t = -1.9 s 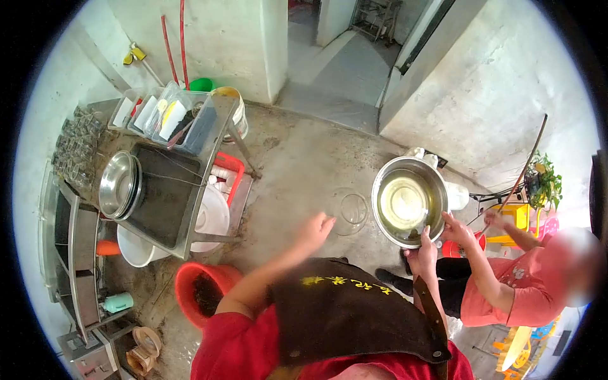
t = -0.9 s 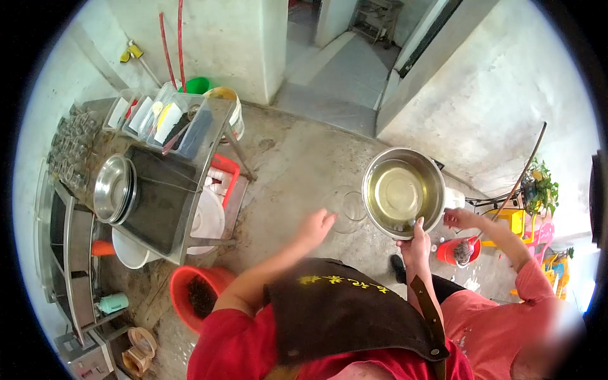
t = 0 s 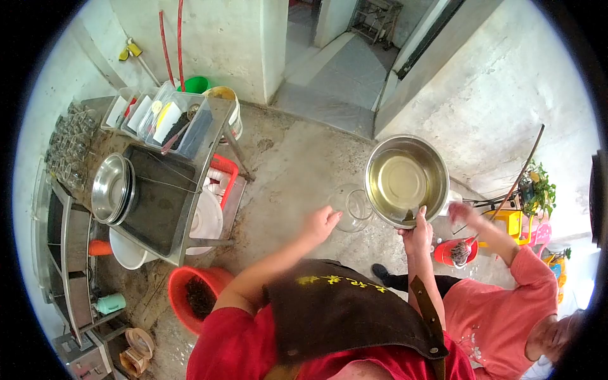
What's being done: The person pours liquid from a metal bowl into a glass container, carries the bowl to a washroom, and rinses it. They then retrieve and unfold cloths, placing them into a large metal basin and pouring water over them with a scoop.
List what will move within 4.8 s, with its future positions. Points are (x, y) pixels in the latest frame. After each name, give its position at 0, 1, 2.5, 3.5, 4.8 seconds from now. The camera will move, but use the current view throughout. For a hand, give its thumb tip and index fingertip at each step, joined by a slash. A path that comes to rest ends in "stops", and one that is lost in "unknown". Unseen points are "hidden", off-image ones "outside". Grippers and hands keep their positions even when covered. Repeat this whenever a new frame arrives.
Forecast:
stainless steel bowl: (407, 181) (412, 182) (422, 180) (423, 181) (418, 188)
right hand: (424, 207)/(410, 209) (427, 207)/(415, 208) (436, 206)/(424, 206) (436, 206)/(424, 206) (432, 214)/(422, 211)

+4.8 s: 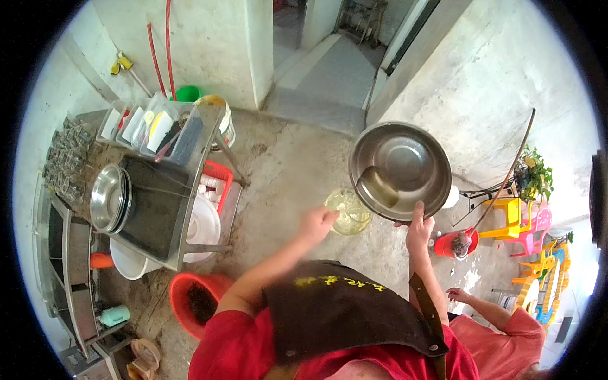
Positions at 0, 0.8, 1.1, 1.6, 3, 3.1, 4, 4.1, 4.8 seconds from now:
stainless steel bowl: (400, 173) (402, 187) (439, 200) (432, 236) (397, 177) stops
clear glass pitcher: (348, 212) (350, 212) (350, 208) (353, 196) (377, 170) (376, 167) (362, 174) (361, 174) (346, 170)
left hand: (338, 213)/(328, 220) (337, 212)/(328, 220) (334, 211)/(326, 215) (333, 199)/(325, 208) (356, 175)/(353, 185) (355, 171)/(353, 179) (342, 175)/(338, 184) (341, 175)/(336, 185) (326, 173)/(321, 185)
right hand: (422, 202)/(413, 201) (407, 216)/(406, 209) (430, 224)/(419, 223) (418, 254)/(411, 251) (409, 271)/(405, 275) (406, 271)/(401, 273) (405, 284)/(401, 288) (407, 283)/(403, 287) (406, 273)/(404, 277)

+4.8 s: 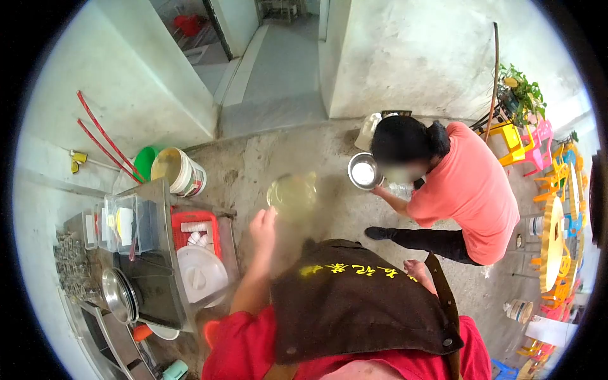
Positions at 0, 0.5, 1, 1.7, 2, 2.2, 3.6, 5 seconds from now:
right hand: (406, 261)/(406, 266) (407, 265)/(407, 270) (407, 268)/(407, 272) (408, 265)/(410, 270) (408, 266)/(409, 270) (408, 267)/(409, 271) (408, 268)/(409, 270) (396, 214)/(388, 219)

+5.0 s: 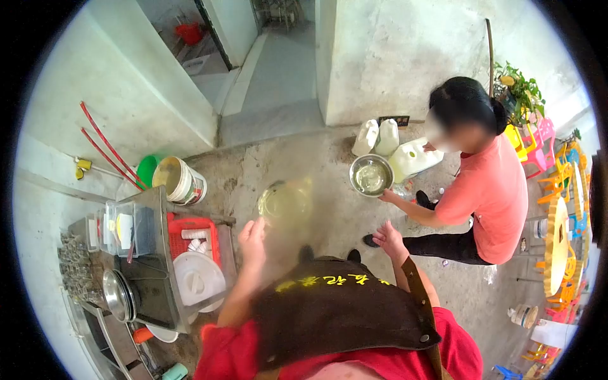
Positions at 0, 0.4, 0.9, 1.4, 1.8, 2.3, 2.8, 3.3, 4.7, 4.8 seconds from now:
stainless steel bowl: (371, 176) (371, 176) (375, 181) (375, 186) (373, 186) (362, 189) (357, 166) (348, 152) (352, 146) (354, 145)
clear glass pitcher: (284, 204) (280, 206) (259, 217) (254, 222) (258, 213) (271, 210) (288, 208) (300, 203) (305, 206) (305, 207)
left hand: (261, 220)/(261, 232) (253, 224)/(253, 237) (232, 237)/(235, 250) (230, 242)/(232, 254) (234, 232)/(237, 242) (252, 222)/(252, 235) (272, 215)/(268, 228) (285, 210)/(283, 221) (292, 212)/(286, 223) (292, 212)/(285, 224)
right hand: (386, 221)/(379, 226) (385, 199)/(379, 211) (388, 195)/(377, 199) (382, 202)/(376, 202) (381, 204)/(380, 202) (385, 207)/(380, 211) (392, 185)/(382, 193) (385, 170)/(376, 180) (389, 165)/(382, 172) (390, 166)/(383, 172)

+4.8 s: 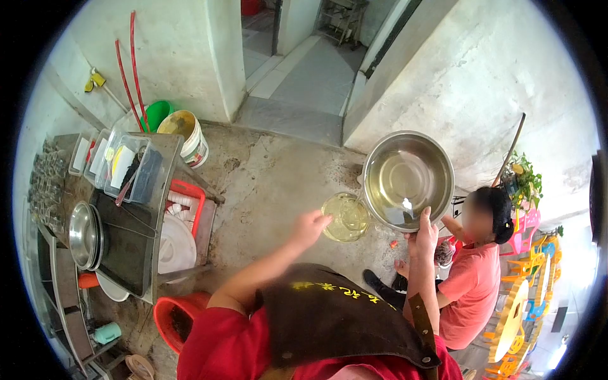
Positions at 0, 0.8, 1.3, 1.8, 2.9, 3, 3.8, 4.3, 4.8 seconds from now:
stainless steel bowl: (409, 181) (409, 182) (409, 182) (409, 182) (405, 186) (409, 187) (414, 225) (364, 164) (308, 97)
clear glass pitcher: (345, 218) (347, 220) (349, 220) (350, 221) (351, 220) (350, 220) (304, 180) (299, 124) (294, 65)
left hand: (331, 218)/(319, 227) (333, 220)/(320, 228) (335, 220)/(322, 229) (335, 220)/(322, 230) (336, 219)/(326, 229) (333, 220)/(324, 229) (280, 181)/(275, 191) (271, 130)/(267, 140) (270, 69)/(267, 74)
right hand: (428, 209)/(418, 211) (431, 208)/(418, 213) (431, 209)/(419, 212) (430, 210)/(418, 213) (423, 212)/(413, 215) (427, 212)/(416, 215) (417, 242)/(411, 240) (379, 177)/(371, 185) (324, 100)/(321, 110)

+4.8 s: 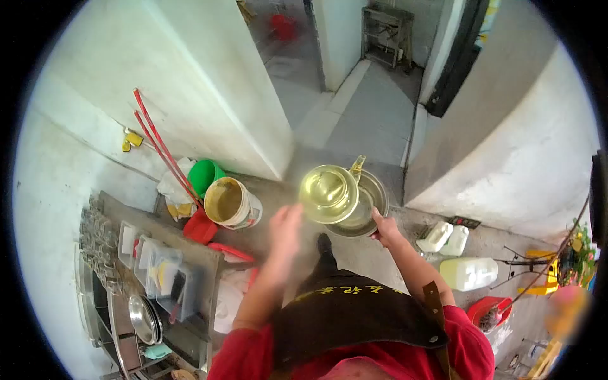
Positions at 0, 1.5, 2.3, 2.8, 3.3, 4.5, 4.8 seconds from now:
stainless steel bowl: (356, 202) (299, 45) (272, 31) (280, 20) (301, 7) (342, 13) (341, 10)
clear glass pitcher: (329, 194) (287, 31) (260, 23) (266, 10) (286, 1) (321, 8) (322, 7)
left hand: (298, 204)/(293, 215) (275, 37)/(275, 41) (250, 27)/(250, 29) (257, 12)/(255, 14) (277, 3)/(275, 5) (321, 7)/(320, 9) (323, 7)/(322, 8)
right hand: (375, 208)/(371, 219) (313, 40)/(313, 47) (281, 27)/(281, 33) (284, 18)/(286, 24) (305, 6)/(304, 10) (344, 13)/(349, 14) (342, 11)/(348, 10)

